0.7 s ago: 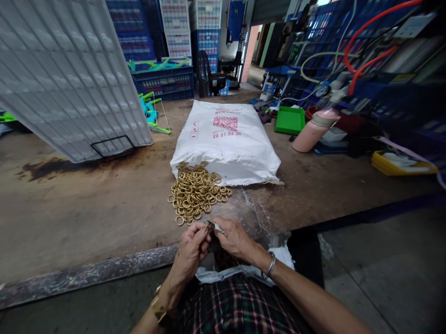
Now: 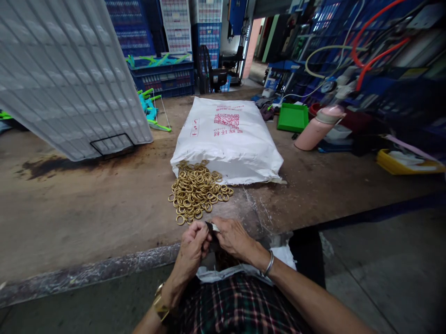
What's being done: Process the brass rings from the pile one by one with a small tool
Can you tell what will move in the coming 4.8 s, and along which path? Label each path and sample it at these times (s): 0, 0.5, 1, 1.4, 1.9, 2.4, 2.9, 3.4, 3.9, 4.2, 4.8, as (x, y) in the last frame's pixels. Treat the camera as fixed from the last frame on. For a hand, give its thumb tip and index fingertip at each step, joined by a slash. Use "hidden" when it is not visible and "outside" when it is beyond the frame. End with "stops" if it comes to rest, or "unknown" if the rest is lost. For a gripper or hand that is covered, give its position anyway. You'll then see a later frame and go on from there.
small knife with white handle: (213, 227) (216, 209) (212, 205) (212, 216) (219, 213) (220, 209) (223, 211) (214, 227) (215, 225) (214, 226) (231, 188)
handful of brass rings: hidden (202, 251) (195, 242) (199, 237) (201, 239) (203, 240) (205, 242) hidden hidden hidden (203, 245)
brass ring: hidden hidden hidden (204, 216) (208, 218) (209, 218) (211, 221) (210, 221) (208, 227) (208, 227) (208, 231)
left hand: (208, 224)/(207, 234) (207, 230)/(212, 241) (198, 223)/(198, 226) (203, 217)/(204, 221) (206, 216)/(207, 223) (208, 217)/(211, 223) (210, 221)/(211, 227) (209, 221)/(210, 225) (209, 221)/(207, 229) stops
right hand: (219, 232)/(214, 231) (219, 213)/(217, 211) (215, 208)/(213, 205) (215, 219)/(209, 215) (210, 212)/(209, 216) (211, 210)/(215, 224) (216, 213)/(218, 220) (221, 230)/(213, 229) (223, 227)/(215, 226) (220, 228)/(214, 227) (229, 191)/(228, 187)

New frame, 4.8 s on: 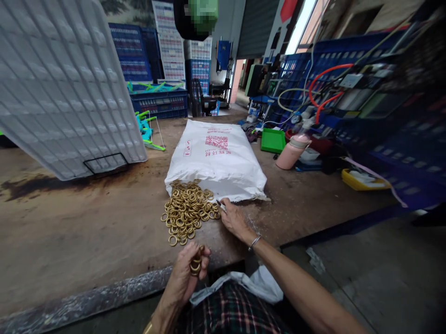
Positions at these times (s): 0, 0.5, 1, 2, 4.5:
small knife with white handle: (222, 206) (217, 203) (210, 231) (213, 229) (211, 245)
brass ring: hidden hidden (202, 236) (202, 238) (206, 249)
left hand: (200, 241)/(202, 248) (199, 244)/(197, 247) (200, 233)/(201, 236) (201, 238)/(201, 244) (207, 247)/(207, 249)
right hand: (220, 208)/(219, 204) (217, 206)/(216, 205) (205, 233)/(202, 234) (205, 229)/(208, 238) (211, 248)/(206, 246)

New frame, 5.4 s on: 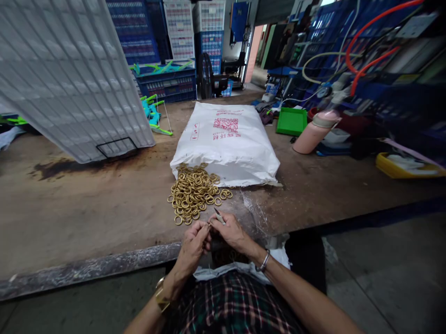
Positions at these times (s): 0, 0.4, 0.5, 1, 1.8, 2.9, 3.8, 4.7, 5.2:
small knife with white handle: (220, 217) (221, 224) (217, 228) (217, 228) (216, 204) (221, 217) (217, 227) (225, 193) (225, 206)
brass ring: hidden hidden hidden hidden hidden hidden hidden (221, 196) (215, 212)
left hand: (210, 224)/(209, 233) (210, 224)/(208, 233) (210, 224)/(208, 233) (210, 226)/(208, 236) (206, 226)/(208, 231) (210, 223)/(211, 230) (209, 224)/(209, 232) (210, 226)/(209, 233) (209, 223)/(206, 223)
right hand: (212, 220)/(212, 227) (218, 225)/(214, 228) (220, 231)/(214, 233) (222, 233)/(216, 230) (219, 207)/(218, 198) (213, 218)/(217, 230) (220, 232)/(216, 234) (225, 195)/(225, 193) (219, 206)/(218, 209)

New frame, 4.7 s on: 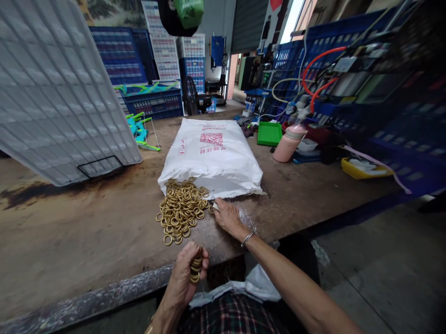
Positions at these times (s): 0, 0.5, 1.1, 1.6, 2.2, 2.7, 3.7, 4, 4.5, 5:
small knife with white handle: (215, 206) (215, 220) (211, 229) (207, 231) (203, 244) (204, 244) (222, 206) (222, 209) (223, 213) (218, 241)
handful of brass rings: (196, 269) (193, 264) (185, 253) hidden hidden (185, 256) (210, 285) hidden hidden hidden
brass ring: (211, 210) (205, 227) (199, 236) (201, 246) (198, 242) (197, 244) hidden hidden hidden hidden
brass ring: hidden hidden hidden hidden hidden hidden hidden hidden (217, 214) (210, 240)
left hand: (201, 243)/(201, 251) (200, 240)/(197, 240) (199, 240)/(201, 242) (202, 242)/(201, 247) (199, 241)/(199, 250) (199, 245)/(198, 256) (214, 271)/(215, 269) (213, 278)/(211, 270) (218, 272)/(220, 280) (208, 236)/(208, 241)
right hand: (215, 208)/(215, 206) (210, 221)/(208, 224) (203, 232)/(202, 231) (201, 235)/(203, 241) (210, 248)/(204, 248) (212, 247)/(205, 242) (223, 209)/(220, 206) (224, 213)/(221, 209) (224, 217)/(220, 213) (217, 242)/(212, 239)

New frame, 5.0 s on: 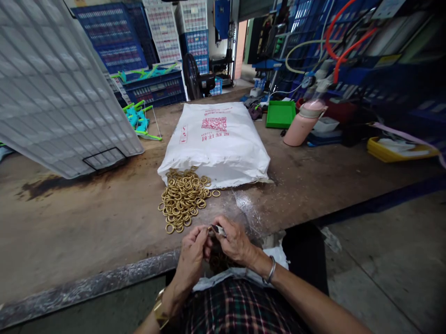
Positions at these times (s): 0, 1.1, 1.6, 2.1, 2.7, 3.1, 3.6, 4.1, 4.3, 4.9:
small knife with white handle: (219, 230) (214, 237) (213, 222) (216, 190) (216, 216) (215, 222) (213, 222) (209, 229) stops
brass ring: (210, 229) (209, 231) (210, 244) (199, 238) hidden hidden hidden hidden hidden hidden
brass ring: (216, 193) (216, 193) (216, 193) (212, 206) (207, 227) (205, 233) (203, 232) (203, 229) (202, 229) (201, 232)
left hand: (207, 227)/(209, 231) (207, 233)/(208, 240) (209, 243)/(209, 254) (197, 237)/(200, 233) (204, 232)/(203, 224) (203, 232)/(206, 238) (202, 231)/(204, 239) (199, 228)/(201, 237) stops
right hand: (218, 231)/(213, 229) (220, 242)/(214, 241) (220, 227)/(216, 224) (217, 193)/(219, 191) (210, 221)/(210, 224) (207, 227)/(212, 234) (206, 225)/(209, 233) (213, 234)/(208, 235) stops

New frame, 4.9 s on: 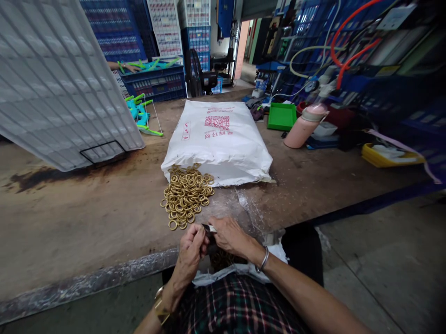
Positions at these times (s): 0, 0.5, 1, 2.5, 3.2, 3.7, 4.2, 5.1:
small knife with white handle: (210, 228) (209, 201) (214, 206) (208, 228) (209, 204) (214, 223) (211, 220) (208, 231)
brass ring: hidden hidden (206, 209) (203, 229) hidden hidden hidden hidden
left hand: (203, 227)/(204, 237) (203, 230)/(205, 237) (197, 224)/(197, 228) (202, 228)/(202, 240) (196, 233)/(197, 234) (199, 226)/(199, 233) (201, 229)/(203, 237) (197, 231)/(196, 242)
right hand: (217, 234)/(211, 231) (210, 205)/(211, 201) (211, 207)/(209, 208) (215, 229)/(210, 225) (211, 207)/(209, 204) (207, 225)/(205, 226) (203, 224)/(206, 232) (211, 236)/(205, 236)

